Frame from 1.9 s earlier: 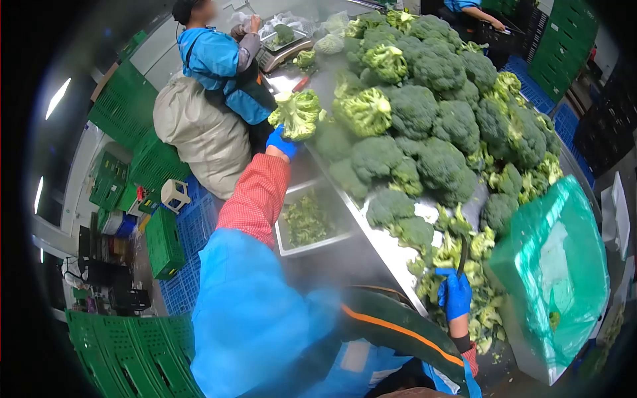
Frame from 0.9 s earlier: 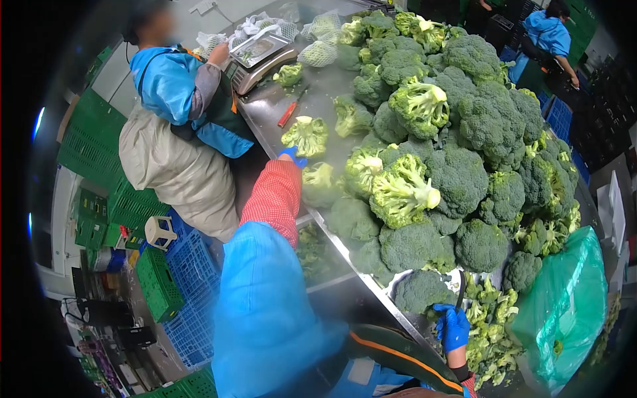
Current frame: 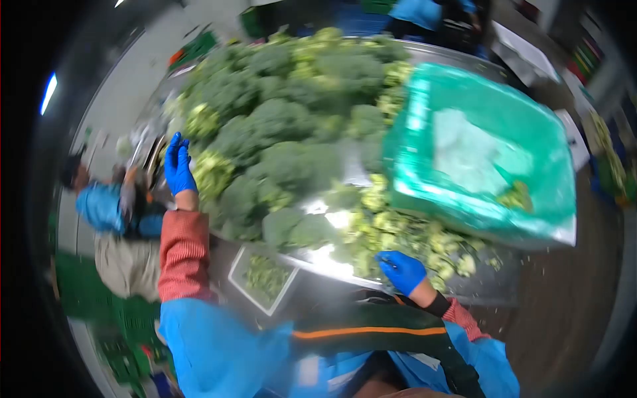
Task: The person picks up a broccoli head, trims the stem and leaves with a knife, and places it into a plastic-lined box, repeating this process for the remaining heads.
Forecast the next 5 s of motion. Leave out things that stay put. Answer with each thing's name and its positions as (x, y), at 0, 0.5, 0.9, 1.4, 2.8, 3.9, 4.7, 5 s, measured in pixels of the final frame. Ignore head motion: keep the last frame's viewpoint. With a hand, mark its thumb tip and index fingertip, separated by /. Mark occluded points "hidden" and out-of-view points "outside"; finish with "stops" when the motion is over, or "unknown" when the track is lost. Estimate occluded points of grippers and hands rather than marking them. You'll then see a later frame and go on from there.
knife with wooden handle: (375, 244) (448, 270) (477, 264) (467, 260) (400, 226) (407, 222) (382, 240) (383, 238)
pale broccoli head: (516, 198) (516, 198) (518, 189) (520, 176) (360, 225) (359, 245) (336, 216) (345, 220)
left hand: (184, 149)/(181, 139) (515, 177)/(529, 168) (518, 215)/(524, 207) (518, 186)/(521, 153) (346, 216)/(347, 195) (346, 222)/(346, 211) (328, 223)/(321, 185) (339, 227)/(335, 185)
right hand: (383, 266)/(382, 259) (452, 277)/(452, 267) (477, 269)/(478, 260) (468, 273)/(469, 265) (410, 239)/(412, 234) (388, 239)/(391, 216) (400, 253)/(399, 240) (413, 245)/(413, 235)

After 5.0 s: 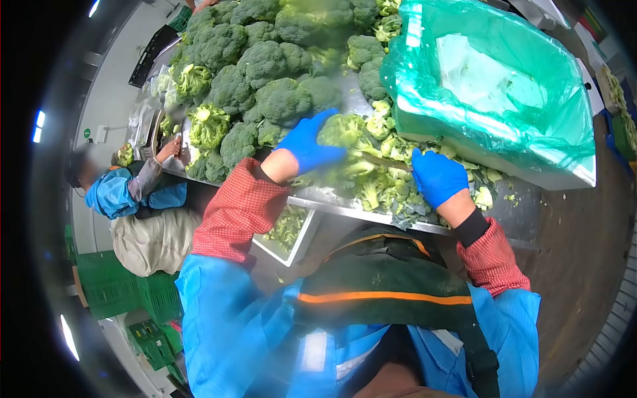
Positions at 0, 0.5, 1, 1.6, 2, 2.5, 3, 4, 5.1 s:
knife with wooden handle: (390, 163) (377, 146) (376, 124) (334, 138) (370, 103) (350, 151) (332, 154) (495, 194) (511, 211)
pale broccoli head: (345, 145) (349, 145) (326, 148) (332, 170) (340, 173) (192, 135) (179, 149) hidden hidden
left hand: (339, 153)/(332, 110) (341, 159)/(333, 109) (294, 136)/(314, 130) (317, 138)/(350, 150) (319, 157)/(338, 160) (178, 154)/(191, 137) (164, 156)/(172, 148) (373, 122)/(372, 102) (376, 214)/(353, 166)
right hand: (423, 169)/(422, 158) (387, 160)/(392, 127) (385, 156)/(388, 125) (350, 169)/(346, 126) (365, 147)/(362, 130) (352, 168)/(351, 165) (335, 172)/(331, 170) (494, 206)/(498, 198) (454, 184)/(467, 157)

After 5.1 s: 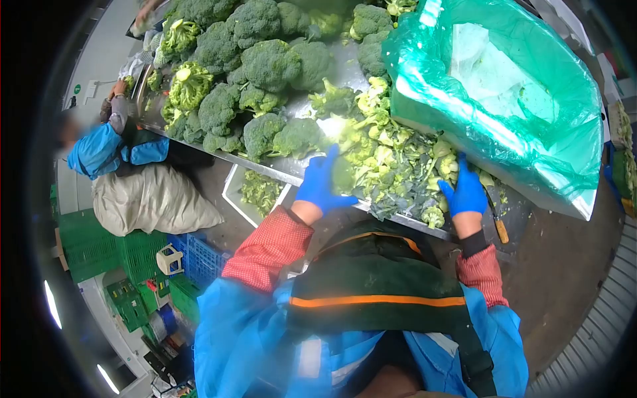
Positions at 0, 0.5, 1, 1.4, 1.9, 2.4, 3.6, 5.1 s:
handful of broccoli trimmings: (373, 171) (373, 171) (368, 169) (370, 168) (327, 176) (194, 209) hidden hidden
handful of broccoli trimmings: hidden hidden hidden hidden hidden (292, 154) (332, 129) (186, 200)
left hand: (354, 200)/(336, 145) (351, 205)/(345, 149) (356, 188)/(352, 148) (353, 180)/(358, 149) (308, 205)/(310, 151) (189, 219)/(180, 206) (326, 158)/(320, 156) (222, 196)/(233, 177)
right hand: (443, 182)/(463, 156) (423, 198)/(433, 183) (377, 198)/(390, 159) (383, 176)/(399, 162) (356, 198)/(365, 165) (218, 218)/(199, 195) (347, 100)/(360, 59) (205, 190)/(184, 161)

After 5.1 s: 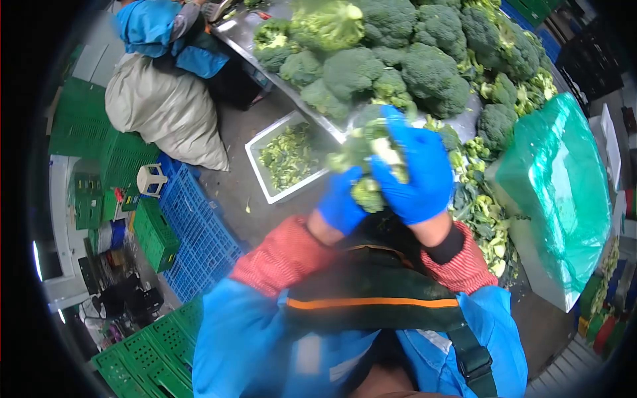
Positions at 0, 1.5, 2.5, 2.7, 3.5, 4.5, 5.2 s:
large broccoli head: (434, 76) (413, 66) (288, 25) (299, 32) (342, 69) (281, 16) (282, 17)
round broccoli head: (353, 72) (342, 68) (277, 37) (276, 52) (282, 57) stops
left hand: (358, 169)/(372, 154) (326, 67)/(296, 58) (246, 36)/(249, 32) (247, 55)/(253, 49) (261, 20)/(246, 5) (271, 34)/(259, 20) (278, 42)/(273, 22)
right hand: (377, 158)/(390, 113) (417, 94)/(440, 74) (277, 48)/(302, 26) (299, 57)/(322, 33) (359, 79)/(366, 69) (294, 35)/(307, 18) (293, 42)/(291, 26)

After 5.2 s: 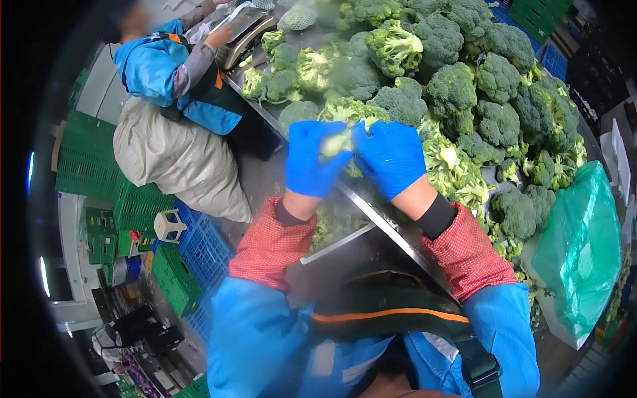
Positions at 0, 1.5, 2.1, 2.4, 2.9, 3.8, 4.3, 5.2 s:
large broccoli head: (350, 124) (303, 60) hidden hidden hidden hidden hidden hidden
dark green broccoli head: hidden (465, 251) (465, 251) (468, 257) (472, 205) (389, 122) (305, 30) (317, 65)
left hand: (345, 156)/(338, 130) (292, 69)/(284, 61) (395, 140)/(399, 120) (459, 276)/(487, 242) (476, 215)/(478, 186) (337, 105)/(372, 95) (274, 37)/(281, 39) (297, 81)/(291, 77)
right hand: (363, 158)/(362, 137) (475, 178)/(478, 186) (532, 220)/(545, 211) (524, 225)/(539, 223) (525, 219)/(532, 207) (412, 98)/(401, 69) (448, 153)/(443, 133) (459, 181)/(447, 179)

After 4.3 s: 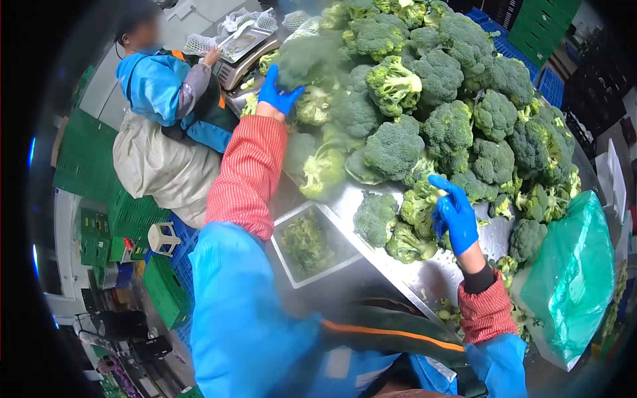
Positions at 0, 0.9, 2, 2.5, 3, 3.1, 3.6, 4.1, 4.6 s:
knife with wooden handle: (519, 364) (519, 364) (519, 364) (519, 364) (518, 365) (518, 365) (516, 366) (523, 322) (504, 311)
dark green broccoli head: (307, 62) (316, 99) hidden hidden hidden hidden hidden hidden hidden
leafy broccoli head: hidden hidden (348, 173) (466, 276) (491, 302) (496, 306) (507, 306) (507, 310) (504, 311)
left hand: (275, 68)/(282, 69) (296, 116)/(290, 110) (346, 199)/(327, 149) (464, 283)/(464, 241) (490, 303)/(494, 275) (495, 306)/(498, 280) (504, 312)/(510, 280) (505, 316)/(511, 280) (502, 319)/(509, 283)
right hand: (440, 199)/(437, 178) (449, 224)/(438, 221) (463, 256)/(452, 252) (486, 319)/(487, 313) (523, 360)/(526, 357) (521, 363)/(526, 358) (512, 370)/(518, 364) (515, 343)/(530, 329) (498, 336)/(518, 320)

